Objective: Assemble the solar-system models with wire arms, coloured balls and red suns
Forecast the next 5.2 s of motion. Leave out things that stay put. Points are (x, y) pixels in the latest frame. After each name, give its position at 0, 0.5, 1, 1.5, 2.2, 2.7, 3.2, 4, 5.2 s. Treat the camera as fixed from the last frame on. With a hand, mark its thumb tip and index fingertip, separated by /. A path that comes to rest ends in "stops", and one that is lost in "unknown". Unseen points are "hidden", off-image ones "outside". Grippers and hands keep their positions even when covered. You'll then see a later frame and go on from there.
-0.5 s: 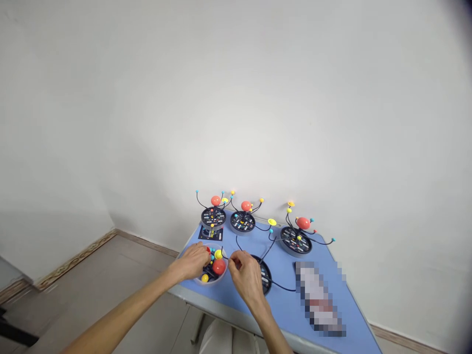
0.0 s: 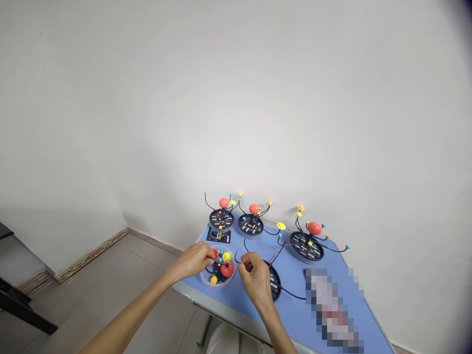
curved black wire arm: (237, 261) (234, 261) (233, 259) (231, 262) (237, 277) (252, 299) (253, 300) (265, 301) (270, 301)
long black connector rod: hidden (219, 257) (225, 256) (223, 252) (217, 248) (240, 262) (244, 260) (237, 291) (242, 300)
right hand: (243, 264)/(243, 268) (241, 256)/(241, 262) (232, 255)/(232, 257) (230, 254)/(229, 255) (239, 258)/(241, 252) (247, 277)/(249, 284) (254, 290)/(251, 295) (259, 307)/(253, 308) (263, 304)/(261, 315)

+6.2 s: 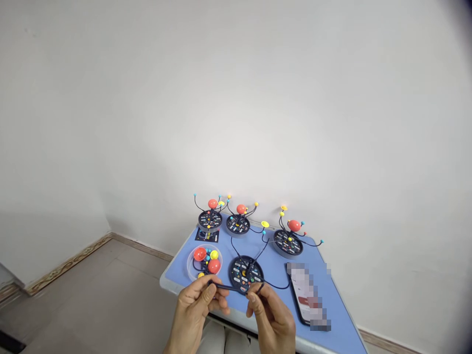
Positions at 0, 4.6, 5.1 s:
curved black wire arm: (257, 290) hidden (220, 283)
long black connector rod: (227, 287) hidden (235, 292)

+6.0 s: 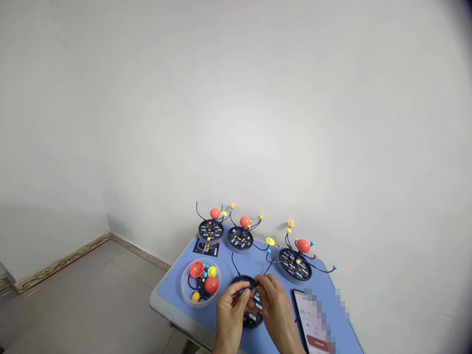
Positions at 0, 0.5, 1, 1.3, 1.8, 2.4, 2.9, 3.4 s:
left hand: (250, 288)/(249, 284) (248, 288)/(247, 287) (249, 287)/(247, 286) (246, 288)/(246, 287) (246, 286)/(245, 287) (248, 288)/(244, 290) (249, 293)/(242, 291) (242, 298)/(232, 287)
right hand: (261, 285)/(251, 282) (258, 284)/(245, 283) (260, 287)/(246, 284) (259, 288)/(246, 286) (258, 288)/(247, 287) (257, 290)/(246, 291) (258, 293)/(249, 290) (260, 291)/(251, 282)

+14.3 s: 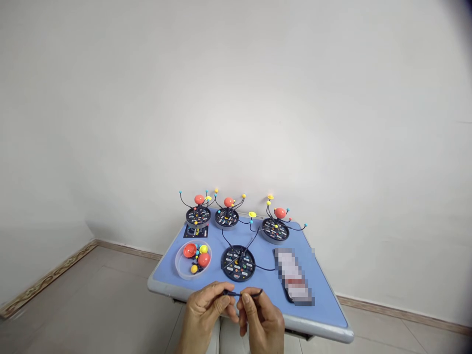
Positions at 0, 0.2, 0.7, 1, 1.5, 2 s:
curved black wire arm: (253, 294) (253, 294) (255, 303) (259, 284) (265, 259) (254, 254)
short black connector rod: (231, 293) (230, 295) (236, 299) (239, 299) (252, 255) (245, 250)
left hand: (232, 293)/(236, 289) (234, 295)/(237, 293) (238, 299)/(243, 295) (240, 297)/(246, 296) (226, 241)/(230, 242) (238, 250)/(247, 248)

